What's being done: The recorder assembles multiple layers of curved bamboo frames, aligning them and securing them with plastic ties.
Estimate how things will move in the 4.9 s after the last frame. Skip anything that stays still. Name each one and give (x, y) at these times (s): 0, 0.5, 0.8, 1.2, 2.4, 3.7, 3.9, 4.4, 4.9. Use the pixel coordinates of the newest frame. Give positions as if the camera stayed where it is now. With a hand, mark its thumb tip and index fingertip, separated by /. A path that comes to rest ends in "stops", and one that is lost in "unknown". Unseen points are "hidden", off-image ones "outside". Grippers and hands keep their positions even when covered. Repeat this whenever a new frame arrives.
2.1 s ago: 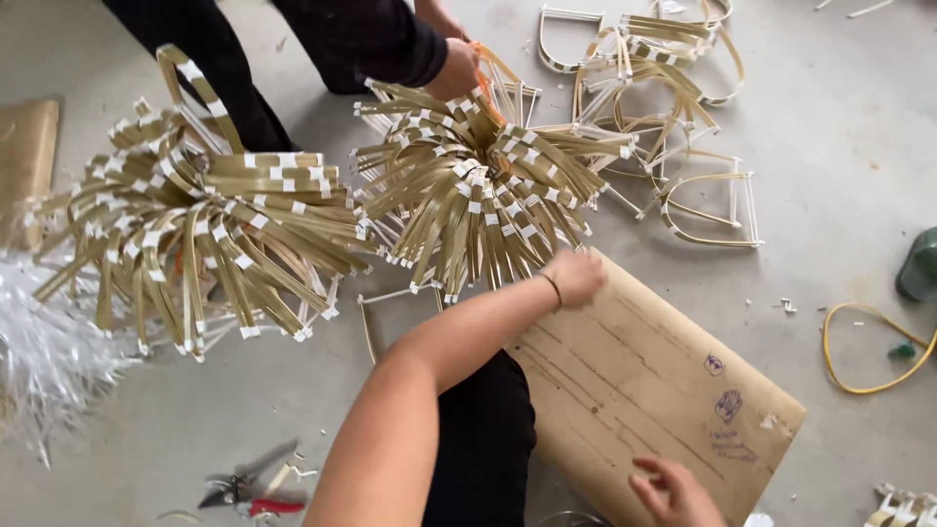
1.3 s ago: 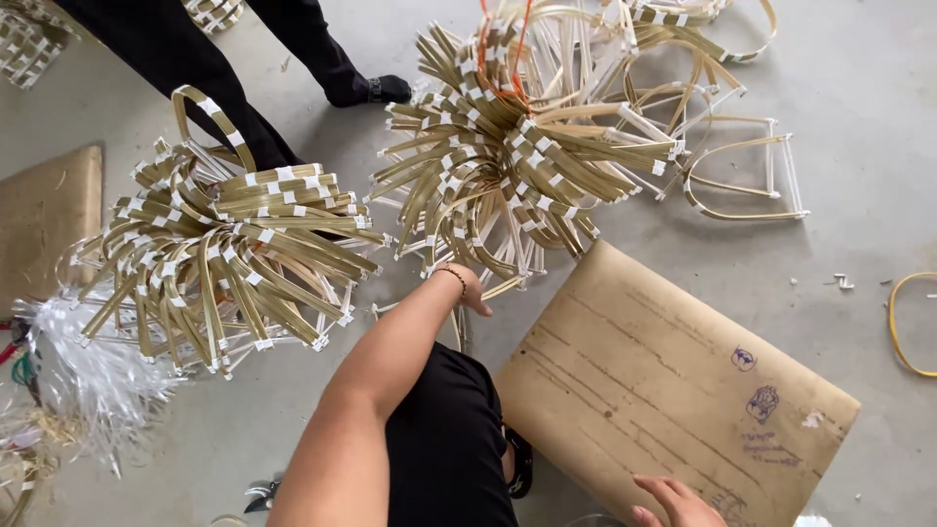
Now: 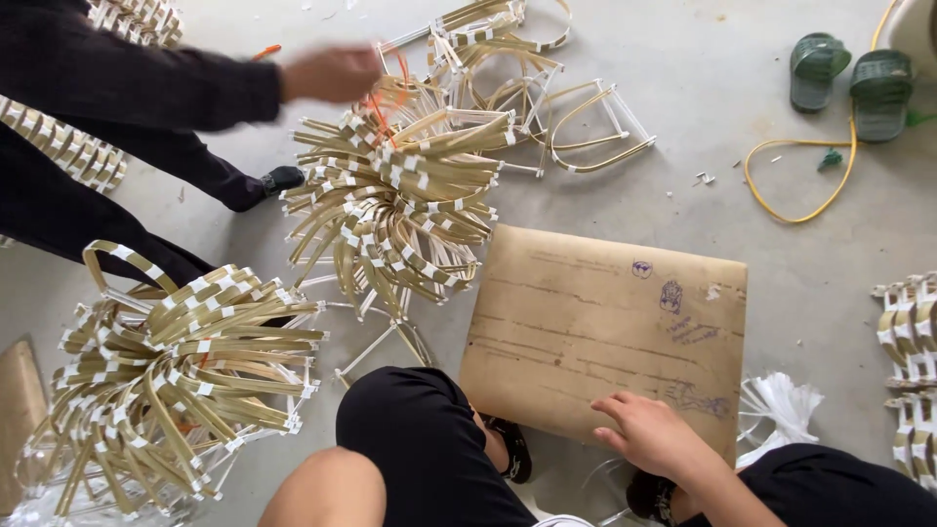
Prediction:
brown paper-covered board: (605, 340) (605, 340) (605, 340) (605, 340) (605, 340) (605, 340) (605, 340) (561, 325) (569, 356)
U-shaped bamboo frame with white crossbar: hidden (439, 280) (429, 275) (562, 289) (546, 371) (555, 374) (557, 357) (605, 312) (608, 336)
left hand: (451, 303)/(452, 284) (457, 306)/(453, 288) (449, 295)/(434, 295) (426, 325)/(448, 354) (485, 376)/(482, 370) (502, 372)/(496, 352) (504, 346)/(496, 325) (474, 303)/(440, 273) (483, 335)/(444, 308)
right hand: (599, 436)/(594, 406) (599, 438)/(594, 408) (592, 434)/(587, 404) (600, 379)/(575, 354) (598, 400)/(597, 399) (601, 407)/(612, 382) (608, 389)/(618, 368) (662, 338)/(670, 318) (665, 364)/(675, 337)

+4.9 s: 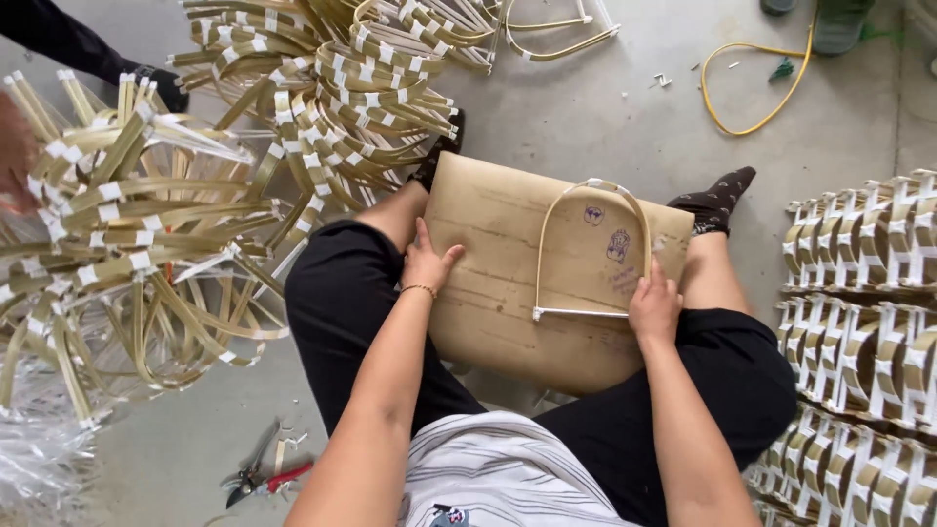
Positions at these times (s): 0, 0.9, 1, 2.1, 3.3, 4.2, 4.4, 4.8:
brown paper-covered board: (553, 272) (545, 270) (556, 274) (574, 252) stops
U-shaped bamboo frame with white crossbar: (591, 252) (585, 260) (586, 258) (555, 257) (550, 249) stops
U-shaped bamboo frame with white crossbar: hidden hidden hidden hidden (376, 62) (409, 297) (414, 306) (416, 320)
U-shaped bamboo frame with white crossbar: hidden hidden hidden hidden (374, 70) (407, 291) (411, 301) (412, 308)
left hand: (464, 249)/(419, 217) (467, 278)/(479, 245) (469, 279)/(483, 248) (501, 285)/(488, 235) (411, 106)/(411, 99) (471, 378)/(461, 362) (385, 292)/(341, 267) (366, 304)/(333, 273)
right hand: (642, 280)/(655, 254) (635, 288)/(649, 261) (638, 290)/(651, 264) (597, 293)/(616, 261) (608, 310)/(613, 282) (469, 320)/(477, 284) (468, 334)/(475, 296) (484, 316)/(469, 324)

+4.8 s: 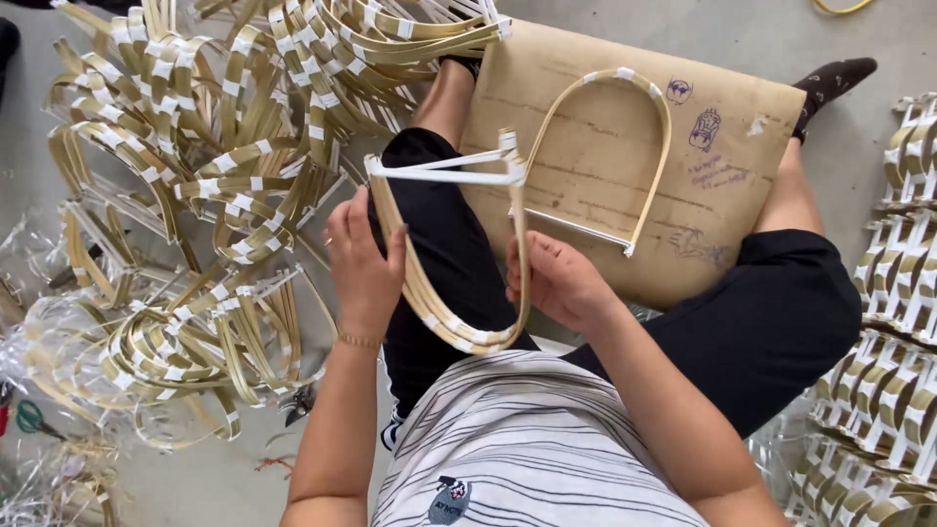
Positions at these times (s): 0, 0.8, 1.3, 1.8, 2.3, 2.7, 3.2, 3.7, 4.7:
U-shaped bamboo frame with white crossbar: (457, 246) (574, 226) (571, 318) (661, 319) (612, 285) (635, 177) (617, 164) (616, 155) (616, 155)
U-shaped bamboo frame with white crossbar: (449, 239) (530, 217) (498, 278) (398, 197) (371, 176) (371, 176) (371, 176) (355, 192) (609, 189)
left hand: (403, 228)/(367, 193) (514, 284)/(508, 278) (464, 303)/(465, 305) (525, 201)/(494, 153) (540, 211)/(546, 202) (549, 182)/(544, 145) (543, 184)/(536, 147) (355, 191)/(354, 186) (537, 203)/(520, 157)
right hand: (531, 243)/(513, 252) (547, 292)/(536, 289) (611, 282)/(589, 289) (813, 265)/(769, 303) (702, 274)/(659, 267) (662, 220)/(667, 205) (650, 208)/(679, 177) (706, 233)/(742, 203) (659, 248)/(698, 207)

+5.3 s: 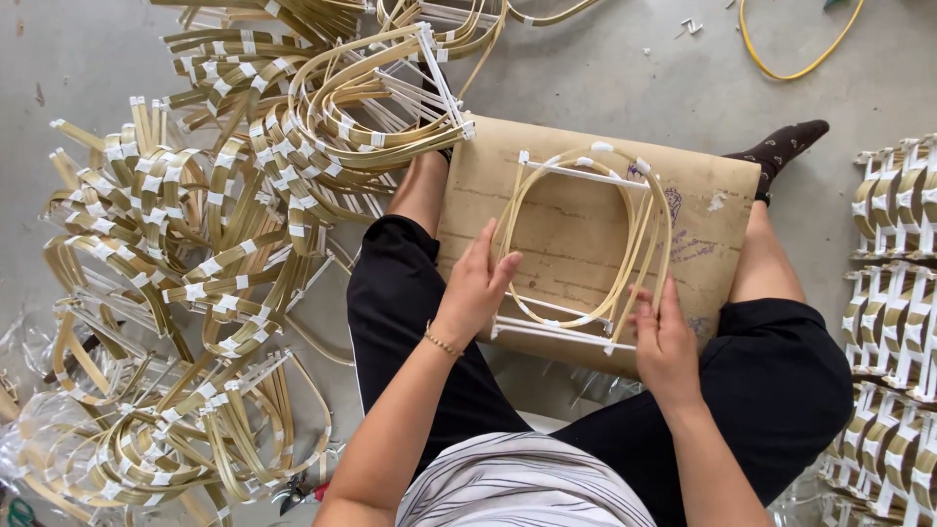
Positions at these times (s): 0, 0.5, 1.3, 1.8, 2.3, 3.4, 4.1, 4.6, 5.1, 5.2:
U-shaped bamboo frame with white crossbar: (583, 255) (576, 247) (558, 247) (558, 247) (558, 247) (558, 247) (558, 247) hidden hidden hidden
U-shaped bamboo frame with white crossbar: (381, 94) (381, 94) (375, 98) (413, 163) (402, 186) (480, 271) (597, 231) (577, 230) stops
U-shaped bamboo frame with white crossbar: hidden hidden (375, 103) (404, 160) (388, 181) (453, 291) (423, 270) (367, 238) (380, 237) (406, 271)
left hand: (515, 254)/(494, 220) (509, 242)/(512, 205) (414, 159)/(406, 144) (427, 226)/(409, 204) (433, 258)/(428, 233) (373, 226)/(397, 212) (373, 274)/(365, 266) (335, 276)/(329, 263) (346, 277)/(339, 264) (356, 283)/(348, 266)
right hand: (640, 306)/(658, 269) (622, 290)/(648, 260) (634, 307)/(666, 273) (633, 302)/(650, 272) (641, 304)/(652, 282) (571, 305)/(586, 256) (645, 274)/(654, 248) (627, 262)/(626, 247) (623, 269)/(651, 245) (605, 291)/(661, 245)

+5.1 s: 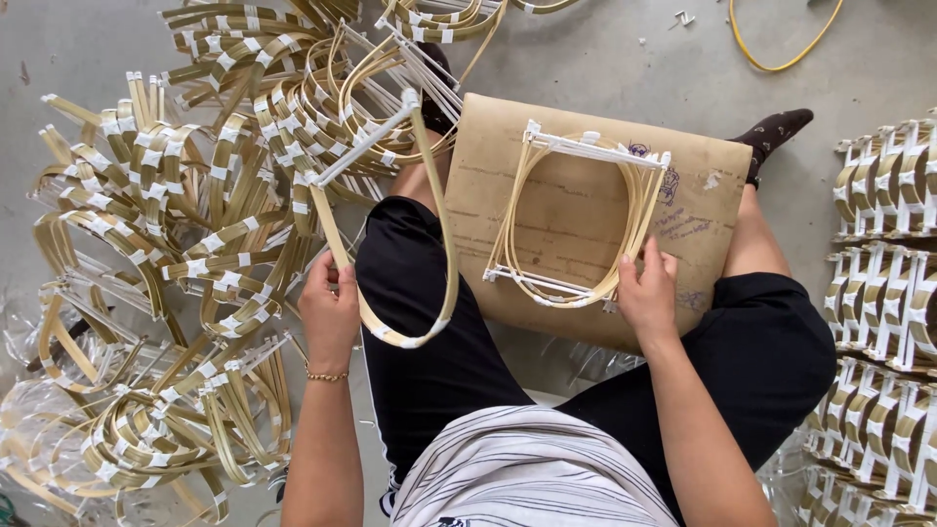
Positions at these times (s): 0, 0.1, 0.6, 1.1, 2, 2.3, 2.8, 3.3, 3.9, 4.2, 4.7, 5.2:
U-shaped bamboo frame with white crossbar: (387, 222) (414, 255) (589, 289) (562, 229) (587, 227) (573, 236) stops
U-shaped bamboo frame with white crossbar: hidden hidden (403, 107) (403, 107) (403, 107) (403, 107) (408, 126) (377, 113) (295, 98) (369, 140) (568, 253) (552, 256)
U-shaped bamboo frame with white crossbar: hidden hidden hidden hidden hidden hidden (405, 119) (395, 125) (405, 144) stops
left hand: (348, 265)/(341, 253) (360, 271)/(351, 254) (482, 311)/(497, 276) (450, 261)/(461, 250) (512, 246)/(505, 210) (452, 181)/(446, 151) (412, 187)/(407, 175) (409, 184)/(402, 189) (306, 209)/(326, 217) (282, 253)/(319, 271) (486, 252)/(478, 215) (471, 234)/(479, 233)
right hand: (625, 259)/(652, 235) (609, 279)/(665, 232) (641, 278)/(630, 281) (637, 311)/(658, 267) (626, 294)/(646, 261) (631, 298)/(652, 263) (634, 309)/(649, 275) (650, 301)/(670, 270) (626, 269)/(651, 232) (619, 268)/(647, 230) (624, 291)/(658, 243) (627, 298)/(650, 262)

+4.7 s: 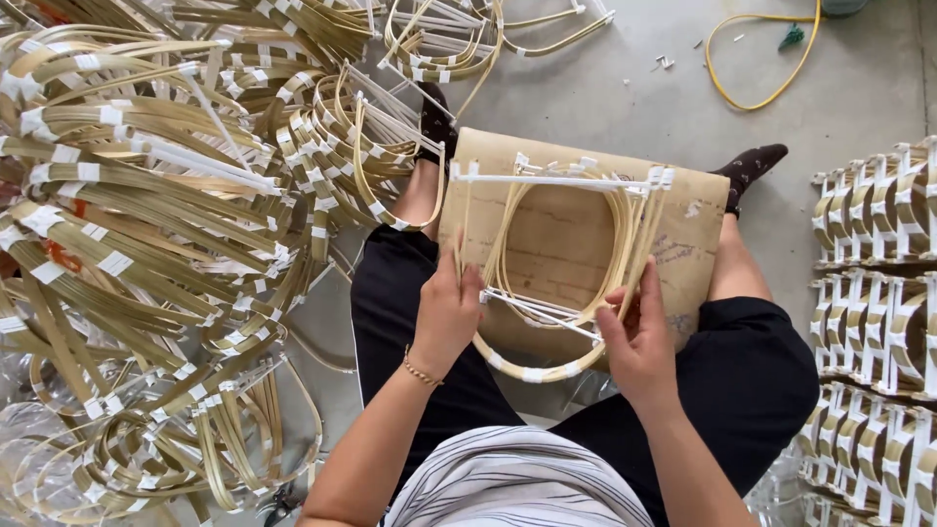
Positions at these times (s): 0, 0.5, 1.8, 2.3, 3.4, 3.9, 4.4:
U-shaped bamboo frame with white crossbar: (553, 269) (539, 274) (584, 262) (574, 243) (585, 239) stops
U-shaped bamboo frame with white crossbar: (398, 168) (398, 168) (398, 168) (398, 168) (479, 336) (593, 266) (576, 248)
left hand: (475, 270)/(468, 235) (460, 253)/(469, 252) (509, 247)/(494, 209) (505, 226)/(492, 191) (469, 283)/(442, 222) (477, 284)/(483, 240) (505, 260)/(495, 231)
right hand: (609, 306)/(641, 259) (615, 314)/(635, 279) (625, 302)/(672, 259) (617, 272)/(654, 233) (570, 374)/(552, 334) (690, 302)/(664, 280) (628, 280)/(646, 245)

